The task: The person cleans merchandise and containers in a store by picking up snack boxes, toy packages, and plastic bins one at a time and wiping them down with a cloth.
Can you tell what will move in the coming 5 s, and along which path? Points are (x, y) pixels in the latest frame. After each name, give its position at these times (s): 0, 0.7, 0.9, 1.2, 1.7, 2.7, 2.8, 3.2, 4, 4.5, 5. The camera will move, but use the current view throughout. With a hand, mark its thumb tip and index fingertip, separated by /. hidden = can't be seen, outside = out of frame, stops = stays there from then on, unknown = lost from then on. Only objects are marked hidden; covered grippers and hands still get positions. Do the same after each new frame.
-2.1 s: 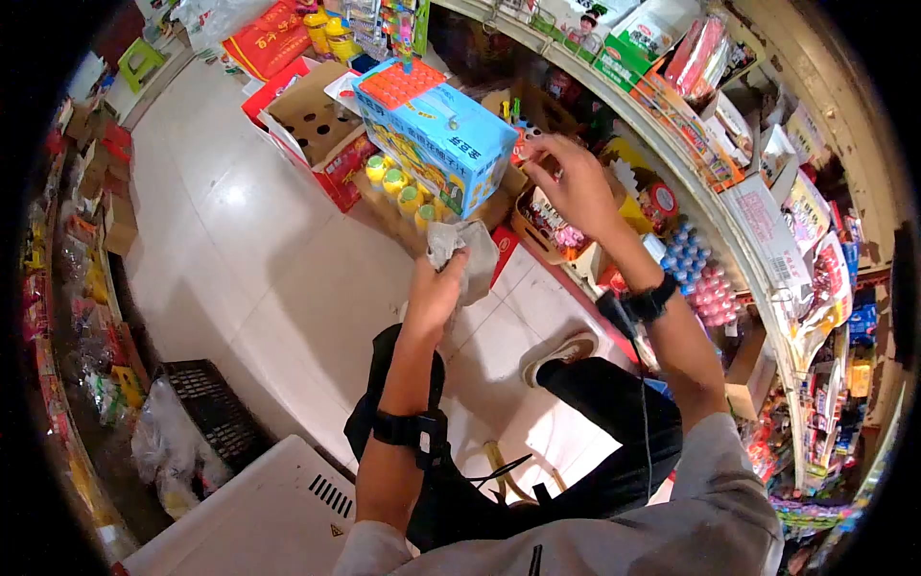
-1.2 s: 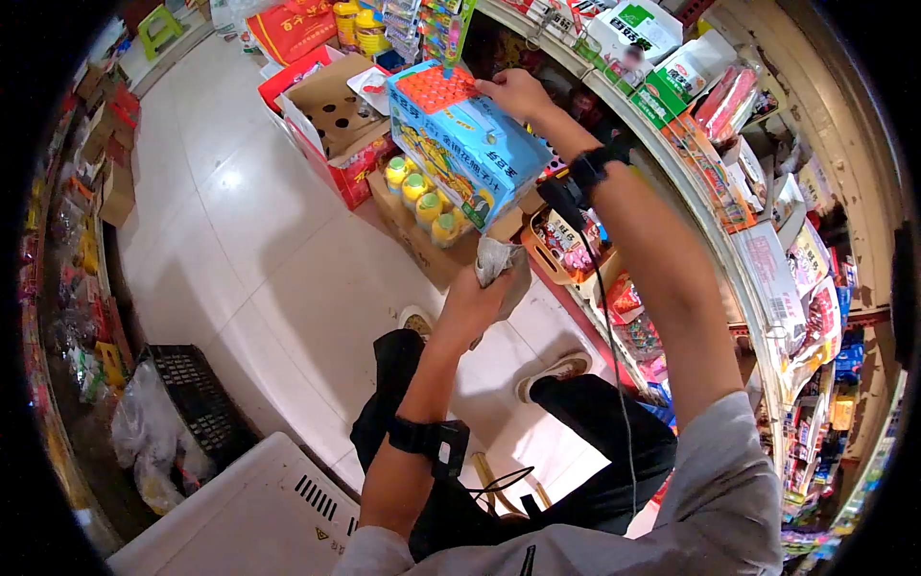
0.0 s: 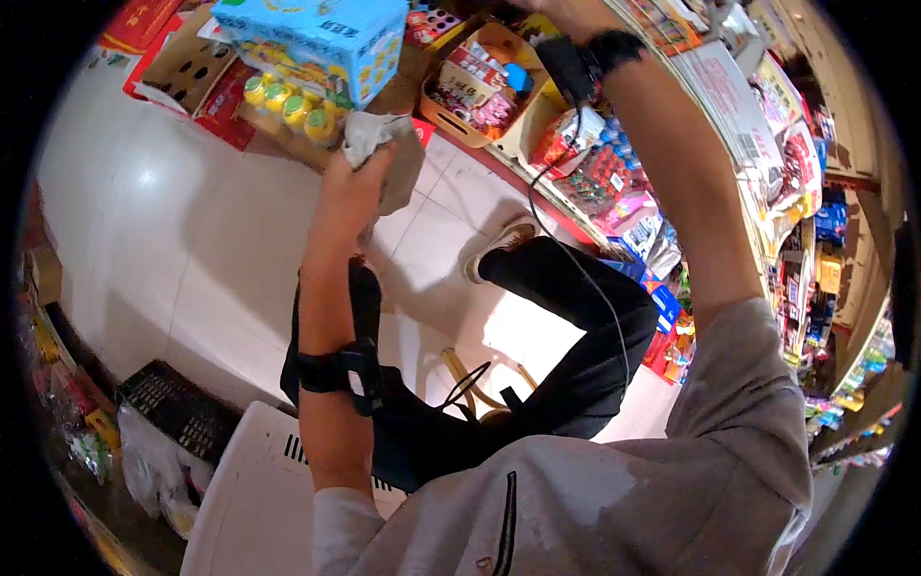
grey cleaning cloth: (383, 150) (444, 175) (455, 173) (458, 177) (464, 178) (476, 179) (475, 180) (478, 178) (456, 171) (467, 171) (471, 169)
orange plastic candy tray: (418, 72) (542, 178) (550, 167) (562, 146) (623, 174) (612, 169) stops
left hand: (395, 144)/(390, 142) (456, 168)/(444, 166) (468, 168)/(456, 166) (473, 177)/(459, 170) (480, 176)/(458, 164) (491, 178)/(477, 175) (490, 177)/(478, 175) (492, 178)/(484, 173) (476, 176)/(462, 166) (484, 176)/(473, 174) (491, 177)/(479, 176)
right hand: outside (571, 187)/(566, 181) (573, 190)/(569, 184) (573, 178)/(575, 169) (627, 199)/(629, 197) (626, 194)/(629, 194) (625, 193)/(627, 194) (621, 205)/(618, 211) (571, 148)/(581, 129) (542, 166)/(550, 154) (550, 170)/(551, 173)

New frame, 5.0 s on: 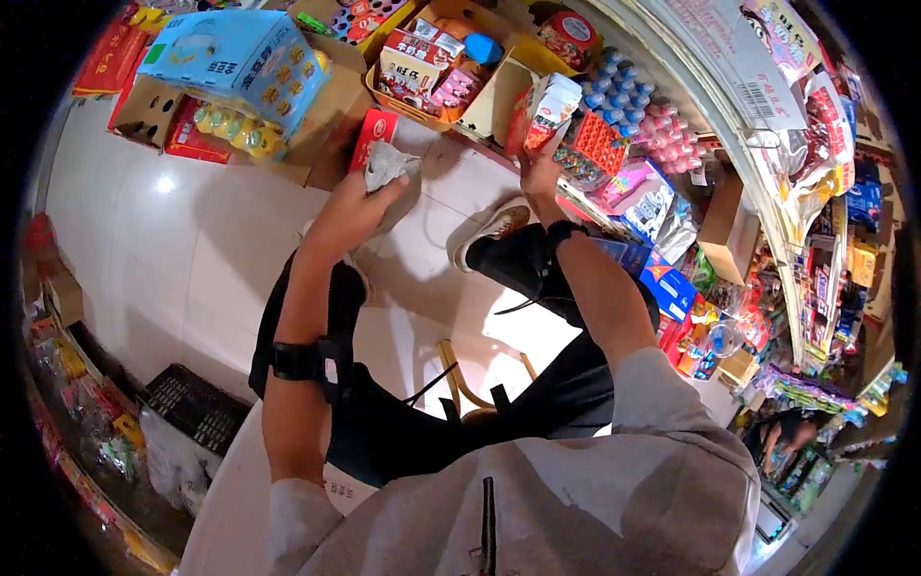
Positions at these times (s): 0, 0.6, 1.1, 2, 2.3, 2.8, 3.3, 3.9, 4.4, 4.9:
grey cleaning cloth: (390, 171) (466, 243) (482, 353) (493, 404) (503, 408) (516, 364) (532, 376) (487, 406) (482, 425) (491, 452)
open red and white box of snack packets: (544, 114) (570, 270) (587, 495) (580, 497) (592, 497) (588, 504) (588, 498) (580, 522) (584, 515) (600, 548)
left hand: (409, 178)/(405, 177) (474, 231)/(476, 228) (516, 360)/(535, 329) (542, 409)/(532, 375) (554, 420)/(544, 383) (546, 395)/(543, 361) (557, 414)/(549, 365) (498, 391)/(520, 365) (484, 444)/(518, 380) (541, 463)/(537, 421)
right hand: (524, 149)/(528, 152) (538, 284)/(550, 289) (554, 437)/(559, 433) (589, 417)/(600, 354) (596, 409)/(601, 360) (574, 420)/(585, 375) (586, 416)/(587, 382) (658, 445)/(630, 379) (602, 450)/(648, 397) (646, 429)/(650, 376)

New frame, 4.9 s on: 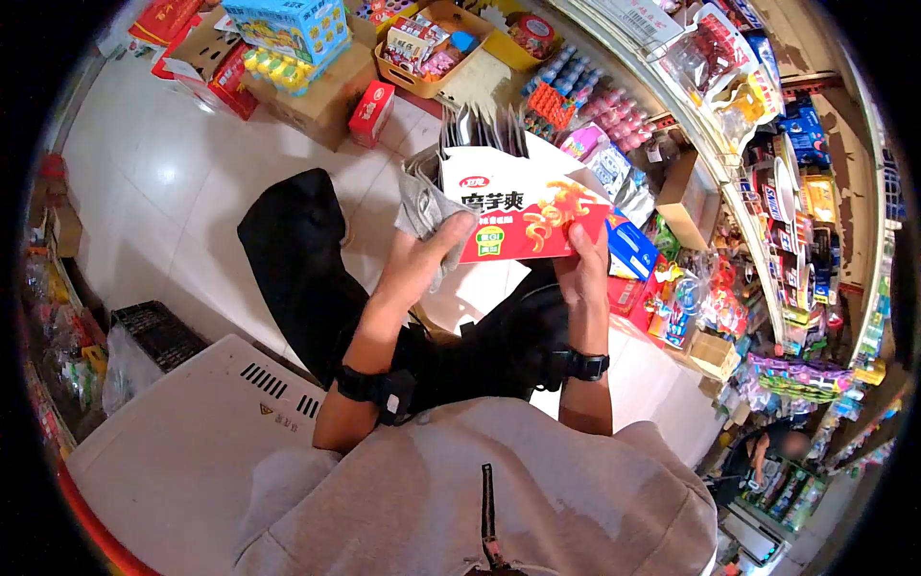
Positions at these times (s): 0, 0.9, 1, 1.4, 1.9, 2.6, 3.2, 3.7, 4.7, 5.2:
grey cleaning cloth: (424, 206) (493, 197) (485, 170) (470, 220) (454, 213) (448, 178) (462, 271) (407, 163) (412, 98) (412, 100)
open red and white box of snack packets: (518, 194) (560, 225) (551, 232) (532, 231) (529, 215) (555, 233) (514, 208) (494, 182) (467, 99) (484, 78)
left hand: (470, 215)/(467, 188) (519, 223)/(517, 199) (516, 192)/(519, 182) (496, 230)/(506, 218) (477, 213)/(505, 207) (463, 175)/(471, 167) (436, 212)/(473, 213) (410, 170)/(436, 168) (422, 107)/(420, 103) (418, 94)/(410, 100)
right hand: (578, 219)/(578, 192) (601, 205)/(552, 192) (595, 213)/(549, 194) (582, 186)/(558, 165) (531, 286)/(566, 232) (554, 279)/(582, 251) (531, 261)/(553, 214) (541, 206)/(558, 149) (486, 83)/(500, 72) (490, 71)/(510, 56)

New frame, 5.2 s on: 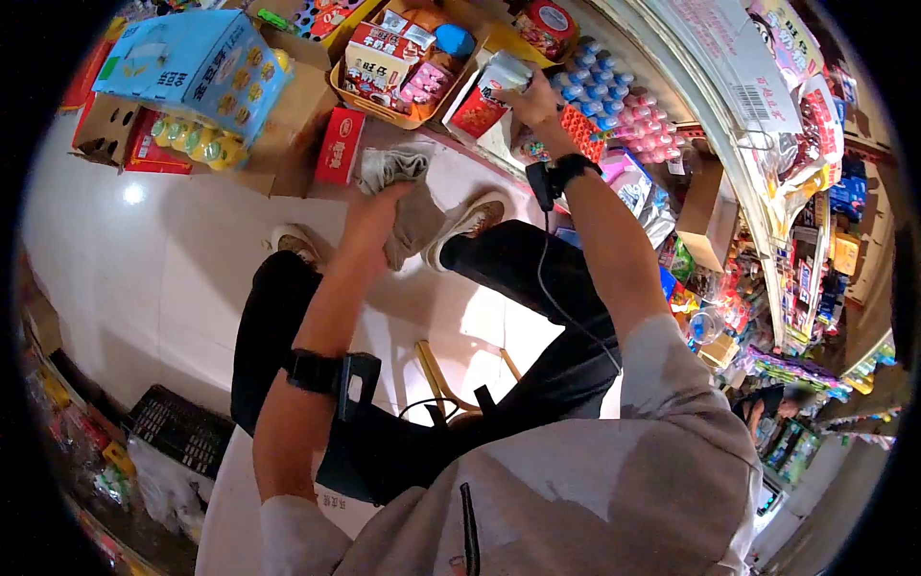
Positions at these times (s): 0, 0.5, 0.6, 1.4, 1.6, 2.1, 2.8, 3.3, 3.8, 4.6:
grey cleaning cloth: (401, 187) (400, 187) (401, 193) (411, 198) (422, 211) (333, 214) (330, 190) (333, 187) (346, 184) (554, 366)
open red and white box of snack packets: (486, 99) (502, 90) (500, 94) (524, 107) stops
closed red snack box: (340, 145) (340, 145) (340, 145) (340, 145) (340, 145) (344, 140) (419, 202) (486, 86) (481, 82) (492, 75)
left hand: (411, 183)/(397, 180) (409, 188)/(406, 179) (412, 189)/(412, 180) (424, 196)/(419, 187) (437, 213)/(421, 201) (332, 240)/(321, 215) (337, 219)/(323, 206) (331, 211)/(328, 198) (345, 209)/(335, 202) (566, 353)/(555, 326)
right hand: (497, 94)/(522, 67) (460, 140)/(468, 109) (465, 143)/(463, 123) (500, 158)/(486, 136) (494, 144)/(493, 116) (320, 177)/(331, 135) (420, 225)/(426, 184) (473, 114)/(491, 65) (488, 99)/(480, 65) (594, 374)/(555, 347)

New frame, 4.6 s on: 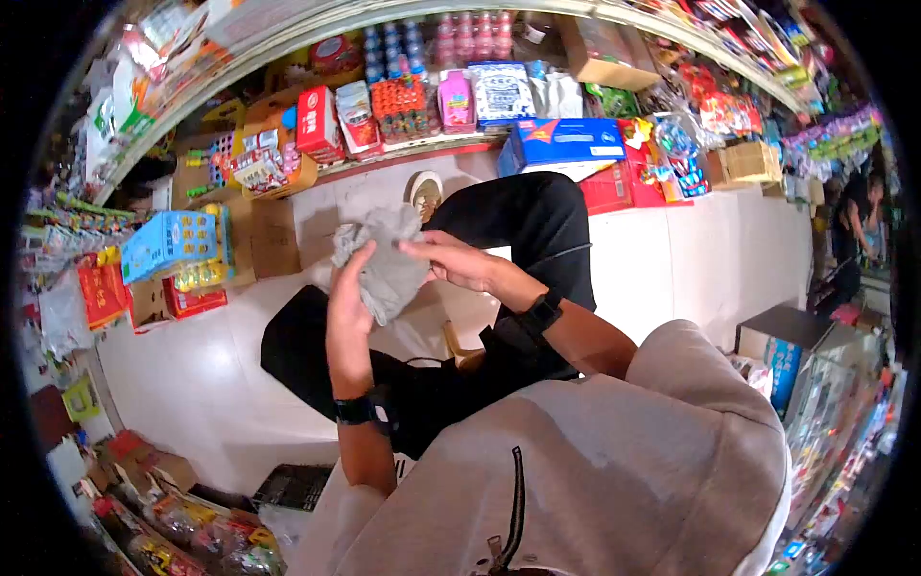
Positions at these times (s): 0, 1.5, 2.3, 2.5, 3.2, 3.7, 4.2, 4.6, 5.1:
grey cleaning cloth: (386, 259) (601, 101) (599, 117) (556, 117) (606, 128) (556, 136) (573, 198) (552, 193) (559, 197)
small yellow toy: hidden (648, 132) (648, 132) (648, 132) (648, 132) (648, 132) (652, 133) (642, 125) (621, 125)
left hand: (373, 243)/(378, 232) (548, 170)/(528, 117) (546, 165)/(522, 118) (546, 165)/(525, 123) (544, 167)/(520, 120) (508, 126)/(504, 112) (664, 151)/(652, 117) (659, 145)/(647, 120) (630, 134)/(645, 126)
right hand: (408, 243)/(394, 246) (596, 131)/(610, 108) (583, 132)/(592, 108) (539, 135)/(552, 106) (594, 141)/(607, 121) (574, 152)/(568, 137) (543, 204)/(545, 199) (520, 199)/(527, 197) (530, 208)/(536, 203)

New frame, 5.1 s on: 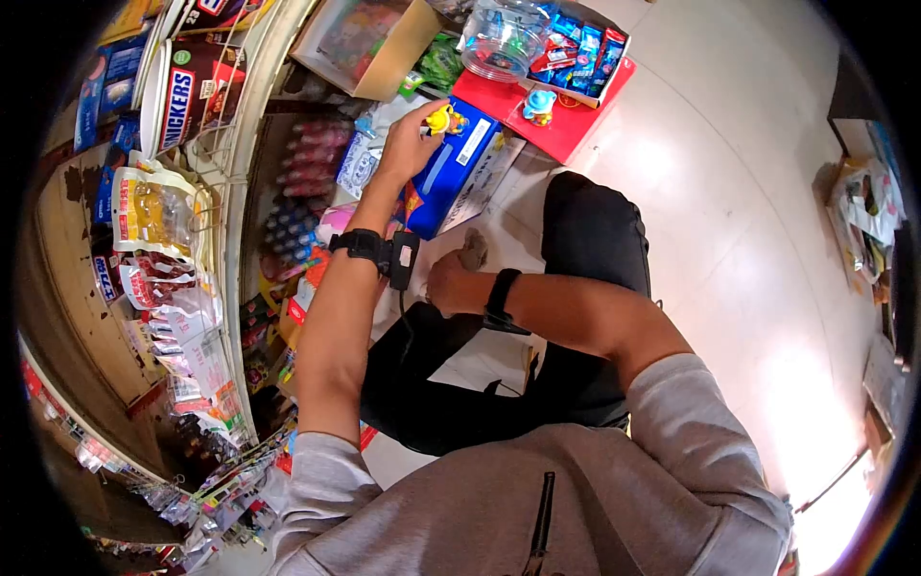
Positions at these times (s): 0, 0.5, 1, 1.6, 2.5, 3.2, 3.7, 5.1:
grey cleaning cloth: (473, 249) (473, 246) (474, 245) hidden hidden (480, 244) hidden (330, 284)
small yellow toy: (442, 122) (448, 119) (497, 105) (568, 119) (574, 111) (566, 111) stops
left hand: (448, 131)/(452, 99) (453, 134)/(455, 96) (509, 117)/(493, 98) (582, 131)/(564, 110) (594, 121)/(577, 98) (555, 105)/(538, 98) (373, 210)/(365, 194) (300, 295)/(313, 266)
right hand: (452, 295)/(453, 285) (458, 292)/(456, 284) (453, 294)/(453, 279) (429, 293)/(430, 284) (428, 299)/(429, 290) (450, 306)/(451, 296) (433, 269)/(435, 260) (340, 151)/(330, 120)

